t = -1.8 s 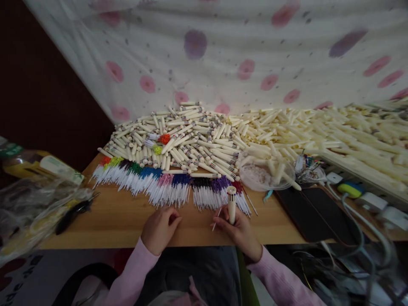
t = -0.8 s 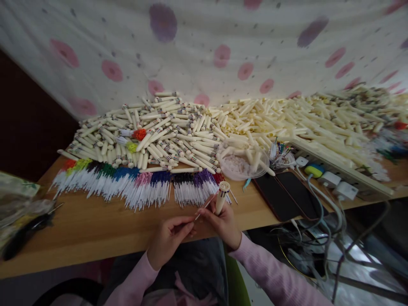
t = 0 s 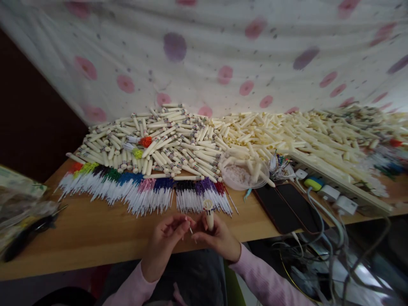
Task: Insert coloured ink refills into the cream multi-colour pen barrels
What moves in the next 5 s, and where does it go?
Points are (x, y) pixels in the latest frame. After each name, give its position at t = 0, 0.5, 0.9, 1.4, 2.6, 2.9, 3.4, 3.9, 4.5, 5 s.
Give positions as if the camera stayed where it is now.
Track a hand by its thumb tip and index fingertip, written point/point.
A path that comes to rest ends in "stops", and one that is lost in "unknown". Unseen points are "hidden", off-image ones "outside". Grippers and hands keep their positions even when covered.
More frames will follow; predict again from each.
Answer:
cream multi-colour pen barrel: (210, 216) (213, 218) (214, 215) (210, 211) (200, 218) (201, 219) (201, 219) (200, 221) stops
pink ink refill: (189, 227) (190, 221) (188, 221) (174, 203) (171, 202) (175, 205) (179, 210) (183, 213) hidden hidden
left hand: (189, 220)/(189, 220) (188, 217)/(192, 217) (181, 212)/(186, 216) (158, 196)/(160, 197) (159, 194)/(158, 195) (164, 198)/(165, 200) (176, 206)/(179, 208) (183, 210)/(178, 207) (187, 210)/(186, 206) (183, 215)/(185, 203)
right hand: (191, 237)/(204, 231) (194, 229)/(208, 233) (194, 230)/(212, 230) (205, 222)/(208, 228) (205, 221)/(199, 224) (205, 221)/(198, 223) (203, 223)/(197, 226) (202, 224)/(196, 225) (200, 222)/(196, 224) (198, 225)/(193, 225)

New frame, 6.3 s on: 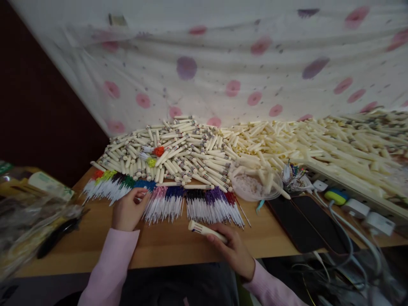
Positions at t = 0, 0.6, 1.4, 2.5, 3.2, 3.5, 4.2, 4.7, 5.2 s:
cream multi-colour pen barrel: (207, 232) (207, 232) (209, 227) (221, 230) (215, 227) (212, 234) (213, 231) stops
light blue ink refill: hidden hidden (145, 198) (204, 217) (174, 209) (181, 215) (184, 217) (190, 220) (195, 222)
left hand: (150, 195)/(149, 194) (141, 193)/(142, 196) (145, 195)/(144, 196) (202, 215)/(203, 210) (159, 205)/(162, 204) (166, 207)/(170, 208) (172, 210)/(178, 213) (185, 213)/(192, 218) (194, 216)/(195, 226)
right hand: (208, 235)/(205, 238) (207, 234)/(204, 236) (212, 229)/(209, 237) (214, 234)/(219, 246) (217, 234)/(206, 233) (212, 241)/(204, 233) (211, 239)/(207, 233) stops

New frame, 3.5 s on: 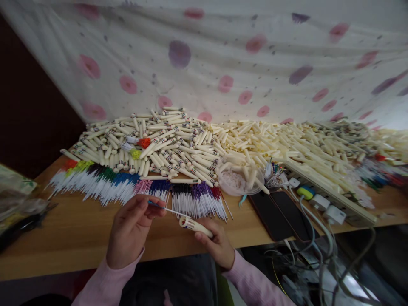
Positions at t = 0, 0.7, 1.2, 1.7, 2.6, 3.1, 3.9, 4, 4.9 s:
cream multi-colour pen barrel: (196, 227) (197, 224) (197, 224) (196, 223) (194, 226) (194, 224) (194, 222) (194, 222) (208, 217)
light blue ink refill: (165, 208) (168, 210) (175, 214) (180, 215) hidden hidden hidden hidden hidden
left hand: (149, 200)/(154, 201) (155, 204)/(162, 206) (170, 207)/(176, 211) (179, 210)/(179, 219) (179, 219)/(185, 224) (171, 212)/(175, 214) (104, 189)/(104, 193) (103, 189)/(102, 193) (194, 226)/(195, 233)
right hand: (196, 233)/(188, 226) (195, 232)/(191, 226) (194, 230)/(190, 225) (193, 230)/(190, 224) (190, 233)/(186, 225) (191, 230)/(186, 223) (190, 226)/(187, 224) (190, 226)/(187, 223) (197, 220)/(197, 225)

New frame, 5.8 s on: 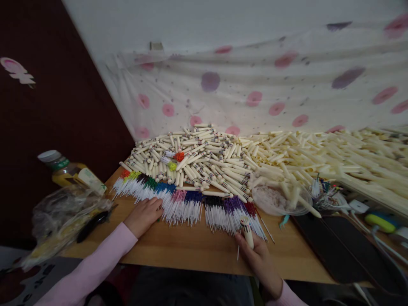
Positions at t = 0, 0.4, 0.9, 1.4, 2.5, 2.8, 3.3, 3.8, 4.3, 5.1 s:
cream multi-colour pen barrel: (248, 233) (249, 233) (255, 230) (220, 213) (199, 232) (193, 234) (192, 224) (187, 226) (187, 226) (191, 228)
green ink refill: (239, 247) (239, 246) (243, 240) (209, 232) (179, 213) (181, 213) (163, 205) (168, 203) (174, 210) hidden
left hand: (156, 211)/(158, 219) (156, 206)/(156, 214) (155, 205)/(152, 214) (146, 187)/(146, 184) (176, 206)/(181, 211) (180, 207)/(183, 213) (147, 196)/(149, 197) (162, 198)/(163, 200) (173, 208)/(174, 213) (183, 214)/(180, 205)
right hand: (235, 234)/(239, 245) (234, 233)/(245, 249) (238, 229)/(247, 245) (207, 216)/(210, 229) (184, 229)/(193, 244) (186, 228)/(186, 239) (191, 226)/(189, 218) (185, 228)/(187, 221) (185, 228)/(187, 221) (187, 229)/(190, 224)

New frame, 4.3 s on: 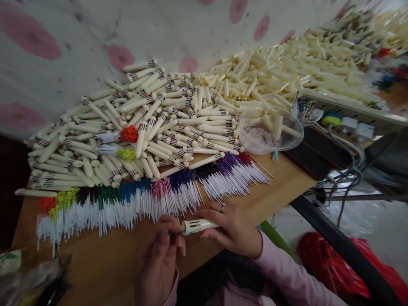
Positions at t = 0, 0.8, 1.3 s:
cream multi-colour pen barrel: (199, 226) (204, 223) (210, 217)
left hand: (171, 232)/(176, 232) (187, 219)/(174, 204) (194, 216)/(184, 199)
right hand: (200, 236)/(193, 216) (203, 233)/(198, 216) (208, 225)/(201, 210)

